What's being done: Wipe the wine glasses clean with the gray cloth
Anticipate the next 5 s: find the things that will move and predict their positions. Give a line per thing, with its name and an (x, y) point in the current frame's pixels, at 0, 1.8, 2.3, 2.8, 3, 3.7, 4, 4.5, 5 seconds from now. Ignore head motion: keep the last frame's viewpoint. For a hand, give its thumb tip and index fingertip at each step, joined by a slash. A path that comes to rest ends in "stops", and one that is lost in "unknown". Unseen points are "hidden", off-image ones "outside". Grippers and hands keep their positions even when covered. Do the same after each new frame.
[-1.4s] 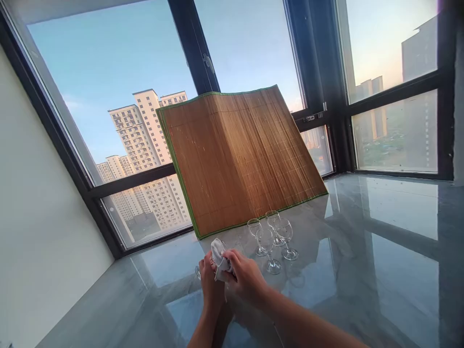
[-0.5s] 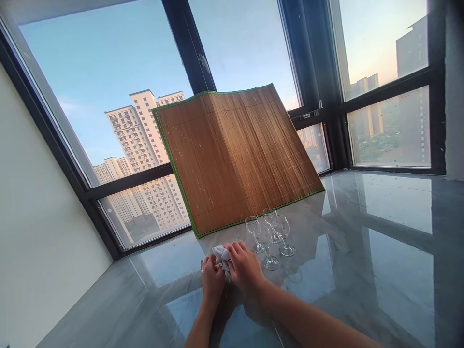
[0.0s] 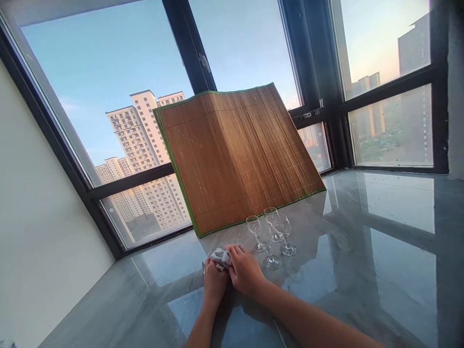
gray cloth: (221, 258) (232, 245) (227, 249) (227, 248) (229, 254) (232, 254) (239, 245) (233, 257) (240, 273)
clear wine glass: (212, 263) (219, 258) (217, 258) (214, 258) (215, 259) (217, 256) (219, 255) (209, 259) (223, 249)
left hand: (221, 269)/(223, 266) (227, 264)/(226, 252) unknown
right hand: (233, 266)/(224, 251) (245, 251)/(238, 230) (242, 250)/(235, 234) (235, 253)/(231, 240) (230, 262)/(228, 239) (232, 250)/(228, 239) (241, 238)/(237, 230) (232, 254)/(228, 239) (228, 263)/(233, 233)

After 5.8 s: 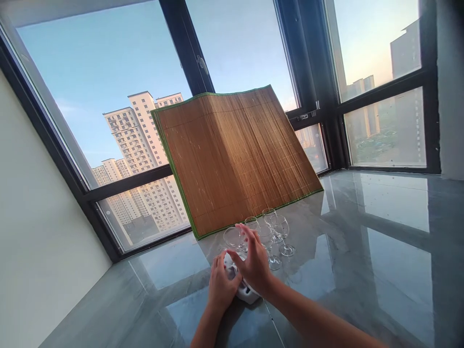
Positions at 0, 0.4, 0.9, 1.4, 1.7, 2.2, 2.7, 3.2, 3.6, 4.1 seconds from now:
gray cloth: (243, 288) (240, 284) (250, 305) (259, 312) (259, 316) (259, 316) (259, 316) (253, 299) (251, 282) (252, 285)
left hand: (237, 271)/(230, 254) (224, 278)/(231, 276) (230, 288)/(235, 288) (238, 285)/(245, 286) (240, 276)/(245, 281) (239, 276)/(242, 279) (225, 263)/(227, 272) (207, 259)/(212, 263) (216, 260)/(220, 266) (213, 261)/(218, 265)
right hand: (231, 248)/(239, 226) (232, 251)/(236, 228) (237, 249)/(237, 227) (239, 247)/(238, 226) (241, 247)/(238, 225) (242, 253)/(238, 226) (230, 272)/(225, 263) (252, 308)/(231, 269) (250, 304)/(240, 273) (245, 293)/(236, 268)

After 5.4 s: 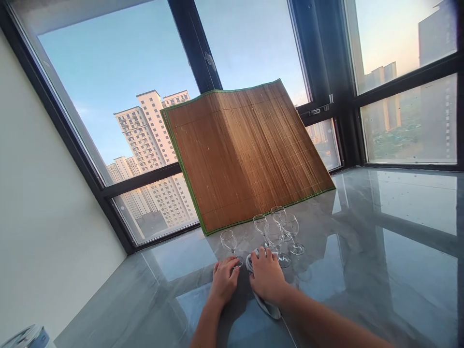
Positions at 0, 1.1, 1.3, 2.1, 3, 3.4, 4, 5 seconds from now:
gray cloth: (262, 290) (255, 287) (255, 289) (258, 302) (311, 308) (294, 320) (314, 307) (325, 301)
clear wine glass: (231, 246) (215, 247) (216, 248) stops
clear wine glass: (262, 231) (237, 239) stops
clear wine glass: (276, 244) (276, 244) (276, 244) (276, 244) (272, 241) (251, 258) (227, 266) (218, 265)
clear wine glass: (293, 234) (293, 234) (293, 234) (293, 234) (293, 234) (293, 234) (293, 234) (278, 240)
left hand: (236, 268)/(241, 261) (225, 267)/(227, 260) (226, 266)/(230, 261) (227, 257)/(227, 272) (219, 262)/(224, 276) (210, 272)/(220, 272) (236, 289)/(235, 283) (226, 287)/(224, 285)
right hand: (253, 274)/(252, 258) (245, 284)/(237, 262) (245, 286)/(235, 264) (242, 287)/(241, 275) (287, 287)/(275, 265) (275, 311)/(256, 280) (293, 276)/(280, 270) (293, 272)/(285, 260)

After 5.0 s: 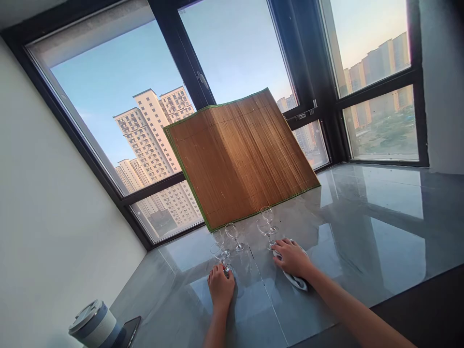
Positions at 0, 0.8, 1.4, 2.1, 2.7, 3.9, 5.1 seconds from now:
gray cloth: (291, 274) (271, 284) (279, 256) (292, 272) (282, 280) (273, 251) (270, 237)
clear wine glass: (268, 218) (268, 218) (268, 218) (262, 235) (245, 257) (243, 260) (259, 240)
clear wine glass: (266, 234) (239, 249) (242, 252) stops
left hand: (227, 271)/(226, 269) (226, 270)/(226, 269) (226, 272)/(225, 268) (226, 271)/(225, 267) (226, 272)/(224, 268) (251, 269)/(247, 265) (266, 248)/(268, 239)
right hand: (275, 257)/(271, 249) (251, 280)/(246, 266) (270, 240)/(270, 234) (275, 260)/(265, 254) (275, 286)/(251, 280) (267, 240)/(264, 222) (272, 230)/(271, 217)

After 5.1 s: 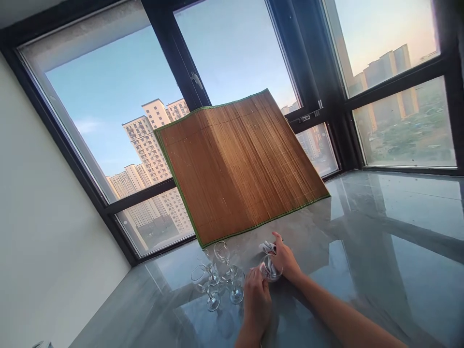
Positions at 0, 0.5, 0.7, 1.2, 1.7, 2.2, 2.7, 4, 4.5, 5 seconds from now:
gray cloth: (270, 261) (270, 248) (270, 250) (263, 241) (275, 250) (271, 245) (262, 249) (280, 247) (265, 252) (263, 259)
clear wine glass: (254, 268) (253, 253) (252, 251) (261, 262) (261, 258) (264, 260) (258, 257) (272, 259) (261, 254) (251, 249)
left hand: (264, 279)/(267, 266) (253, 265)/(255, 259) (252, 264)/(253, 258) (256, 273)/(260, 265) (255, 272)/(259, 263) (258, 273)/(263, 264) (254, 272)/(258, 264) (267, 270)/(269, 262) unknown
right hand: (273, 253)/(271, 235) (273, 243)/(275, 226) (269, 245)/(270, 225) (273, 246)/(260, 230) (274, 244)/(264, 231) (276, 242)/(271, 221) (266, 241)/(260, 233) (284, 222)/(274, 229) (267, 241)/(269, 236) (255, 260)/(258, 245)

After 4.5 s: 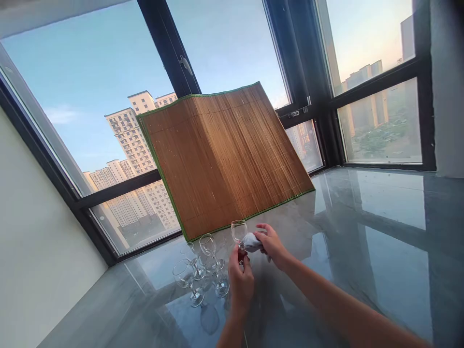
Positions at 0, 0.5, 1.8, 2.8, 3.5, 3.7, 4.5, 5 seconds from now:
gray cloth: (252, 242) (249, 249) (269, 235) (269, 239) (240, 256) (240, 258) (250, 238) (246, 245)
clear wine glass: (248, 243) (238, 238) (255, 231) stops
clear wine glass: (218, 276) (218, 276) (218, 276) (229, 262) (233, 268) (235, 268) (237, 246) (236, 248)
right hand: (254, 231)/(257, 227) (242, 250)/(245, 236) (270, 237)/(270, 223) (274, 240)/(269, 222) (245, 265)/(231, 241) (245, 263)/(231, 242) (246, 240)/(252, 219) (249, 239)/(242, 226)

